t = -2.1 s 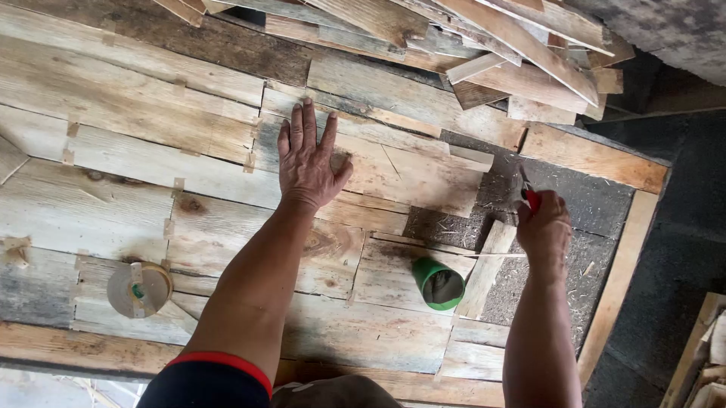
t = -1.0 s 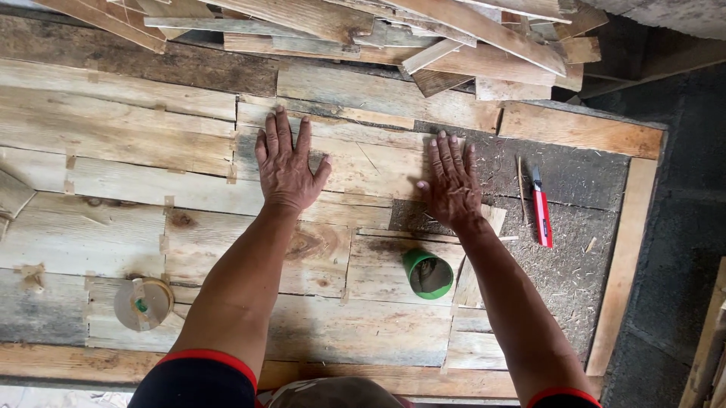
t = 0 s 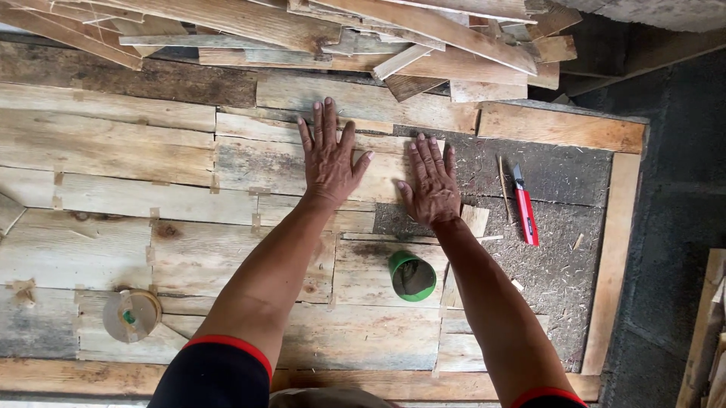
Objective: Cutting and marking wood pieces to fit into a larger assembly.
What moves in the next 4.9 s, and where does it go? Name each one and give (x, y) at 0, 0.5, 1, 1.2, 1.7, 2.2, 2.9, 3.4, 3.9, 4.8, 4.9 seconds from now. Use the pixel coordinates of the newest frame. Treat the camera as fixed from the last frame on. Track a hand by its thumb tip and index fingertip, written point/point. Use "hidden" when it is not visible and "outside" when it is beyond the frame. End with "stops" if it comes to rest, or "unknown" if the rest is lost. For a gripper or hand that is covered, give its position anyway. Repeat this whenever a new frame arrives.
red utility knife: (525, 209) (525, 209) (525, 209) (525, 209) (525, 209) (525, 209) (515, 198) (459, 166) (449, 155) (456, 151) (458, 152)
left hand: (372, 153)/(349, 122) (375, 146)/(348, 123) (381, 153)/(366, 117) (393, 170)/(385, 138) (394, 172)/(399, 140) (394, 174)/(400, 147) stops
right hand: (399, 178)/(415, 142) (398, 178)/(414, 141) (396, 179)/(412, 141) (394, 178)/(410, 142) (394, 180)/(409, 142) (397, 181)/(420, 142) (510, 195)/(513, 200) (447, 161)/(441, 153) (429, 151)/(421, 145) (443, 154)/(427, 145) (449, 156)/(430, 146)

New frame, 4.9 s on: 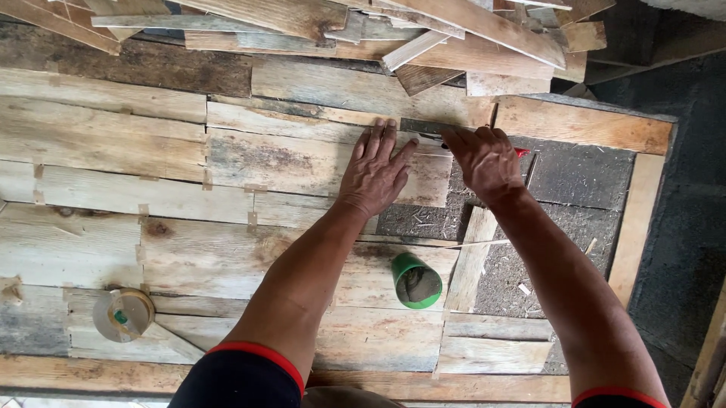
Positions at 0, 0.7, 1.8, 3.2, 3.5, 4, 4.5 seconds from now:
red utility knife: (476, 145) (505, 159) (449, 131) (563, 215) stops
left hand: (407, 169)/(414, 138) (408, 169)/(415, 138) (409, 168)/(417, 136) (411, 162)/(399, 124) (410, 161)/(397, 121) (413, 157)/(391, 140) (403, 169)/(386, 152)
right hand: (465, 148)/(445, 135) (490, 154)/(470, 137) (446, 126)/(449, 130) (492, 193)/(518, 168) (499, 237)/(524, 219) (494, 321)/(514, 307) (481, 341)/(493, 330)

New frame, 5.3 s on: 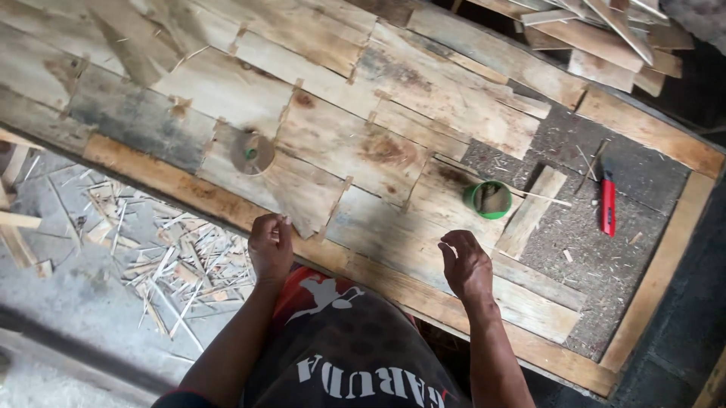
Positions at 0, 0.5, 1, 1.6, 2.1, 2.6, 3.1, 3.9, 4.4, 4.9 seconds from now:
red utility knife: (608, 201) (608, 201) (608, 201) (617, 192) (610, 185) (611, 223) (482, 240) (290, 179) (287, 174) (314, 180)
roll of brown paper tape: (252, 153) (252, 153) (252, 143) (264, 149) (267, 151) (260, 151) (245, 149) stops
left hand: (288, 220)/(285, 217) (279, 171)/(267, 179) (278, 164)/(272, 160) (294, 213)/(307, 205) (298, 217)/(297, 211) (289, 189)/(289, 185) (297, 162)/(302, 155) (281, 166)/(295, 152) (281, 158)/(297, 149) (295, 153)/(311, 139)
right hand: (443, 246)/(446, 242) (376, 253)/(380, 247) (441, 243)/(444, 242) (599, 219)/(619, 204) (606, 200)/(614, 199) (599, 237)/(616, 235) (472, 241)/(474, 225) (300, 186)/(303, 175) (300, 184)/(304, 175) (325, 192)/(333, 192)

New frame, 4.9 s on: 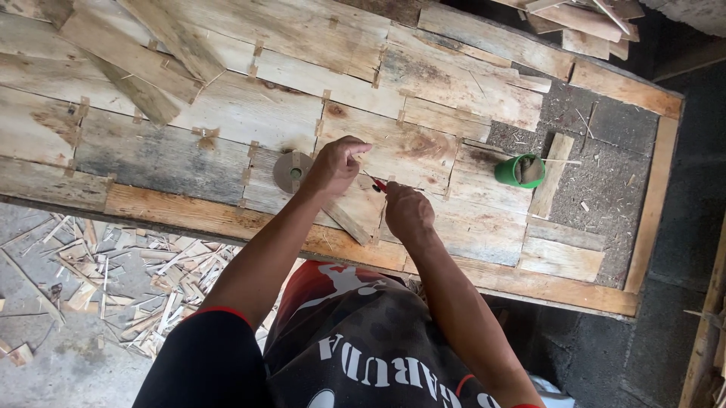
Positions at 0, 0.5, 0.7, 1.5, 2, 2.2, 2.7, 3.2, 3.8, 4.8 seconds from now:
red utility knife: (382, 186) (397, 191) (397, 190) (382, 174) (377, 170) (377, 170) (376, 169) (384, 173) stops
roll of brown paper tape: (295, 173) (299, 173) (299, 173) (298, 170) (298, 171) (298, 171) (298, 172) (296, 174) (296, 174) (308, 163)
left hand: (357, 165)/(370, 147) (361, 150)/(365, 145) (360, 145)/(364, 143) (359, 155)/(360, 148) (357, 163)/(366, 148) (357, 162)/(365, 147) (361, 161)/(372, 149) (364, 155)/(362, 143) (350, 156)/(357, 143) (319, 152)/(319, 142)
right hand: (390, 196)/(395, 195) (401, 200)/(404, 202) (401, 198)/(403, 201) (390, 185)/(390, 179) (385, 181)/(387, 172) (385, 181)/(386, 174) (384, 179)/(389, 181) (393, 186)/(399, 185) (393, 183)/(397, 178) (393, 185)/(395, 179)

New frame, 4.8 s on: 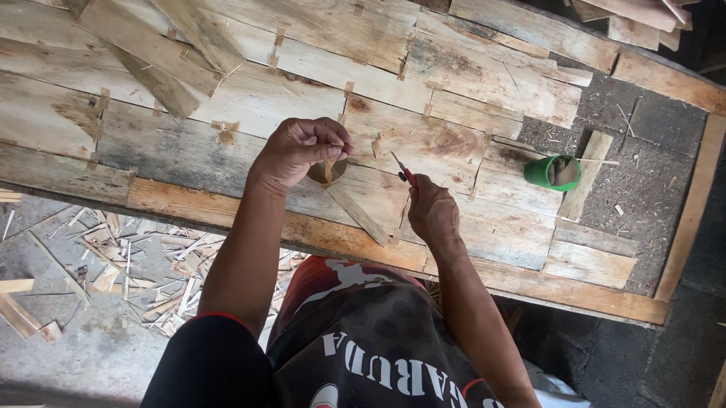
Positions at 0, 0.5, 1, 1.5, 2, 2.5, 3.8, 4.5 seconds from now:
left hand: (338, 156)/(339, 145) (377, 139)/(379, 134) (379, 154)/(392, 138) (378, 154)/(395, 136) (380, 155)/(398, 137) (383, 150)/(391, 143) (380, 157)/(390, 140) (379, 155)/(392, 140)
right hand: (413, 188)/(415, 180) (416, 185)/(418, 172) (409, 178)/(409, 166) (408, 177)/(409, 166) (406, 183)/(410, 187) (413, 188)/(415, 188) (407, 180)/(408, 171) (405, 178)/(405, 171)

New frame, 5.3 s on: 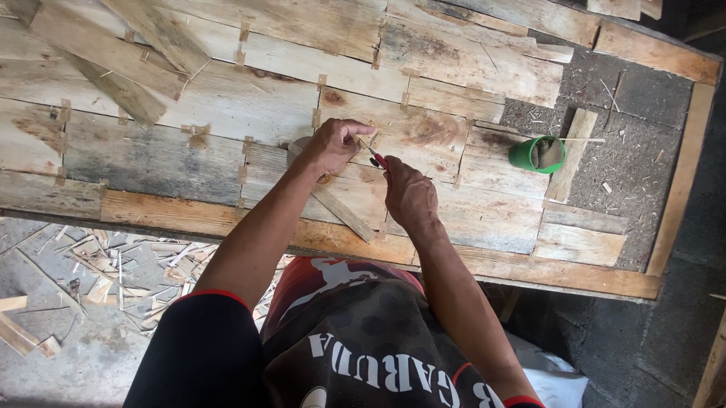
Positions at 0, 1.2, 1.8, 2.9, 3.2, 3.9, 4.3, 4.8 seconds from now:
red utility knife: (381, 161) (408, 203) (424, 198) stops
small piece of brown tape: hidden (385, 143) (492, 182) (538, 158) (538, 160) (551, 157) stops
left hand: (359, 148)/(372, 132) (379, 150)/(385, 139) (493, 179)/(493, 175) (542, 153)/(516, 138) (537, 154)/(514, 137) (553, 151)/(549, 133) (548, 153)/(540, 135) (547, 149)/(541, 128)
right hand: (386, 172)/(387, 161) (413, 207)/(417, 205) (495, 183)/(492, 177) (546, 161)/(562, 161) (547, 164)/(564, 168) (553, 162)/(571, 165) (554, 160)/(570, 162) (565, 175)/(567, 152)

